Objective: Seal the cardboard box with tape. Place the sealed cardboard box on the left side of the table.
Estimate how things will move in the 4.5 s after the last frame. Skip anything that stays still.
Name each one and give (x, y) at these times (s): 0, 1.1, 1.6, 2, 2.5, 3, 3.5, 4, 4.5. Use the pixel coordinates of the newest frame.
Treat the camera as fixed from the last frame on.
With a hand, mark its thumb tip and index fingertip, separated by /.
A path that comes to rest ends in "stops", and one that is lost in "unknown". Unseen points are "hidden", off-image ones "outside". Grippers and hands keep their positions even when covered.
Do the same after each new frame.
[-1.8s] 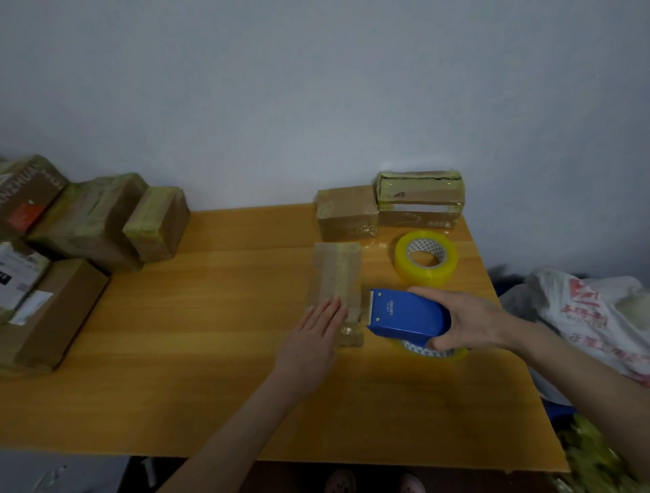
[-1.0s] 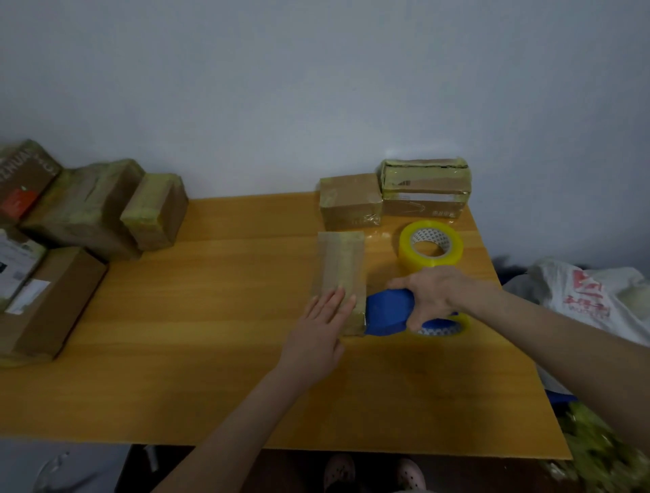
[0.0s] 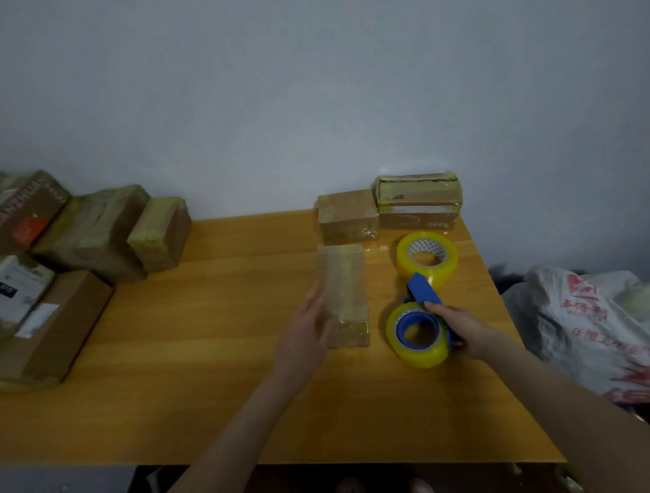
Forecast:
long brown cardboard box with white label: (343, 294) (340, 293) (340, 294) (342, 294) (342, 291) (347, 294) (356, 306) (335, 293) (282, 265)
left hand: (332, 317)/(326, 284) (326, 326)/(317, 314) (330, 327)/(309, 287) (328, 316)/(319, 308) (352, 313)/(323, 296) (328, 302)/(318, 290) (340, 346)/(344, 285) (289, 300)/(255, 293) (289, 278)/(269, 268)
right hand: (420, 304)/(423, 319) (351, 324)/(357, 295) (346, 326)/(358, 300) (362, 324)/(359, 297) (351, 327)/(358, 299) (363, 313)/(359, 300) (363, 284)/(377, 254) (364, 282)/(382, 257) (286, 281)/(306, 262)

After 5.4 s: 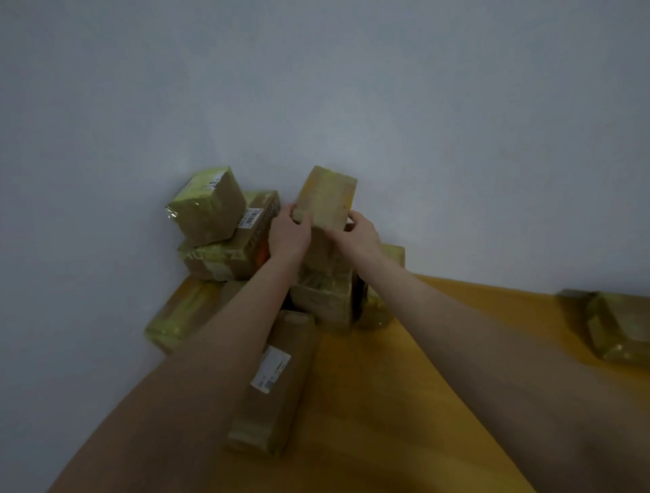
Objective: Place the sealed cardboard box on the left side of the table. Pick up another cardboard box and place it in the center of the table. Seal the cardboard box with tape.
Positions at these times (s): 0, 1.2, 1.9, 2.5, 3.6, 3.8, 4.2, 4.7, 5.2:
long brown cardboard box with white label: (325, 211) (300, 228) stops
small brown cardboard box: (622, 326) outside outside outside outside outside stops
left hand: (306, 212)/(296, 203) outside/(607, 302) outside outside outside outside outside outside outside
right hand: (320, 222)/(337, 211) outside outside outside outside outside outside outside outside

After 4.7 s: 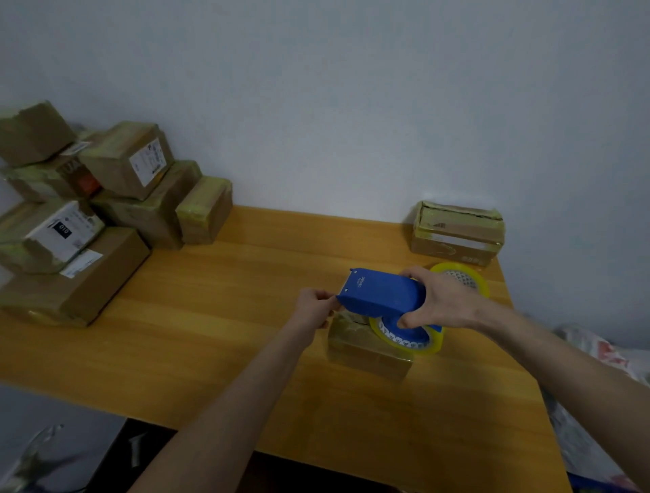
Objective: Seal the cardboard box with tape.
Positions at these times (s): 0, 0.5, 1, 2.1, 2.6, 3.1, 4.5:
small brown cardboard box: (368, 346) (368, 346) (368, 346) (374, 338) (370, 334) (369, 331) (371, 323)
blue tape dispenser with tape roll: (394, 309) (418, 319) (421, 321) (453, 339) (453, 351) (470, 362) (472, 331)
left hand: (340, 300)/(341, 304) (312, 304)/(309, 315) (328, 325)/(314, 311) (344, 337)/(355, 302) (381, 356)/(391, 311) (383, 355)/(395, 316) (405, 335)/(401, 303)
right hand: (397, 323)/(394, 285) (415, 326)/(407, 292) (415, 326)/(407, 292) (454, 350)/(436, 309) (454, 370)/(444, 322) (472, 382)/(457, 323) (458, 331)/(470, 305)

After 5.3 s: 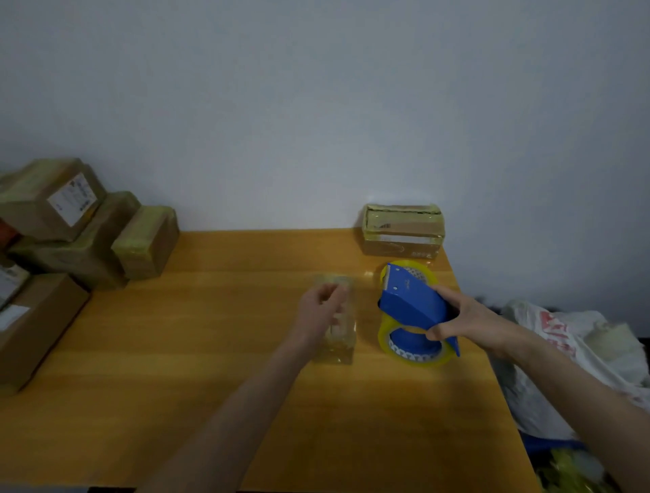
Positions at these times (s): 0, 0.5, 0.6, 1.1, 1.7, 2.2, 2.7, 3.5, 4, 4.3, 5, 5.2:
blue tape dispenser with tape roll: (416, 315) (395, 318) (393, 317) (387, 332) (423, 336) (417, 345) (401, 351) (419, 355) (391, 350) (389, 349) (408, 359) (413, 360)
left hand: (348, 286)/(349, 291) (341, 298)/(354, 307) (331, 295)/(348, 306) (328, 320)/(328, 326) (282, 320)/(283, 327) (293, 330)/(294, 338) (301, 320)/(285, 306) (325, 352)/(340, 316) (327, 354)/(343, 315) (328, 355)/(343, 317) (332, 345)/(336, 310) (295, 328)/(294, 309)
right hand: (427, 342)/(409, 298) (405, 347)/(384, 302) (401, 345)/(383, 301) (386, 350)/(372, 304) (428, 352)/(409, 305) (419, 359)/(402, 318) (398, 366)/(386, 323) (428, 374)/(406, 326) (388, 364)/(381, 336) (381, 357)/(385, 334) (406, 338)/(413, 348) (393, 327)/(405, 312)

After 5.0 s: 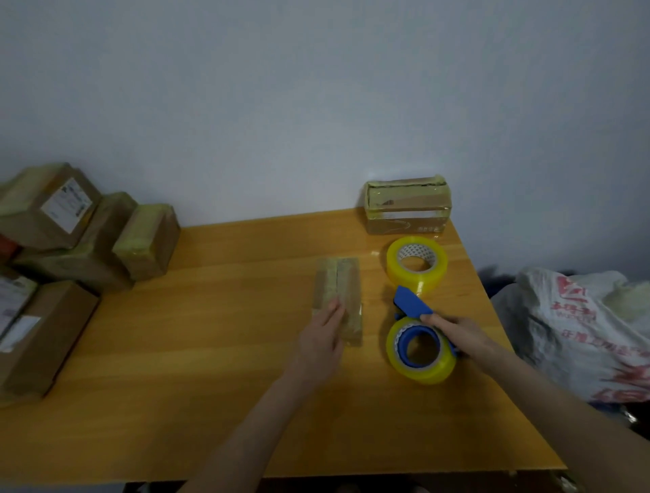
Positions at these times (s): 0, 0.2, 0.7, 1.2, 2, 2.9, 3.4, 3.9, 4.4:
small brown cardboard box: (338, 298) (340, 300) (339, 300) (339, 301) (329, 284) (335, 308) stops
blue tape dispenser with tape roll: (420, 337) (426, 339) (432, 332) (432, 332) (432, 332) (432, 332) (432, 332) (427, 338) (421, 301)
left hand: (341, 331)/(343, 295) (303, 317)/(299, 298) (322, 320)/(314, 308) (333, 329)/(318, 316) (325, 290)/(300, 278) (335, 315)/(303, 288) (351, 338)/(333, 291) (348, 331)/(347, 291) (334, 290)/(319, 268)
right hand: (418, 318)/(425, 326) (403, 308)/(414, 291) (359, 314)/(357, 312) (354, 327)/(365, 305) (326, 311)/(337, 294) (351, 299)/(361, 296) (348, 330)/(350, 281) (429, 341)/(451, 341) (429, 311)/(425, 286)

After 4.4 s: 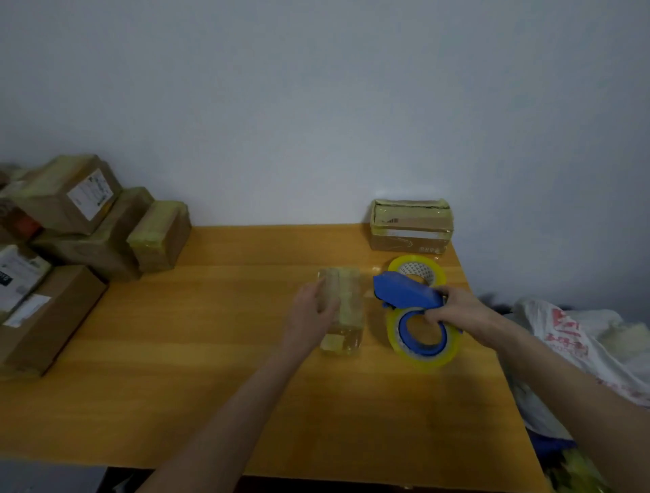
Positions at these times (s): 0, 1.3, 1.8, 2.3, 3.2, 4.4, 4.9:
blue tape dispenser with tape roll: (417, 315) (416, 320) (411, 330) (400, 334) (422, 339) (411, 345) (426, 343)
left hand: (335, 296)/(323, 274) (291, 310)/(290, 319) (302, 319)/(303, 326) (294, 327)/(289, 312) (338, 348)/(347, 309) (311, 319)/(309, 297) (318, 323)/(318, 316)
right hand: (424, 325)/(423, 302) (424, 336)/(399, 288) (419, 347)/(398, 307) (406, 355)/(390, 313) (432, 360)/(407, 321) (413, 328)/(420, 347) (352, 320)/(352, 309)

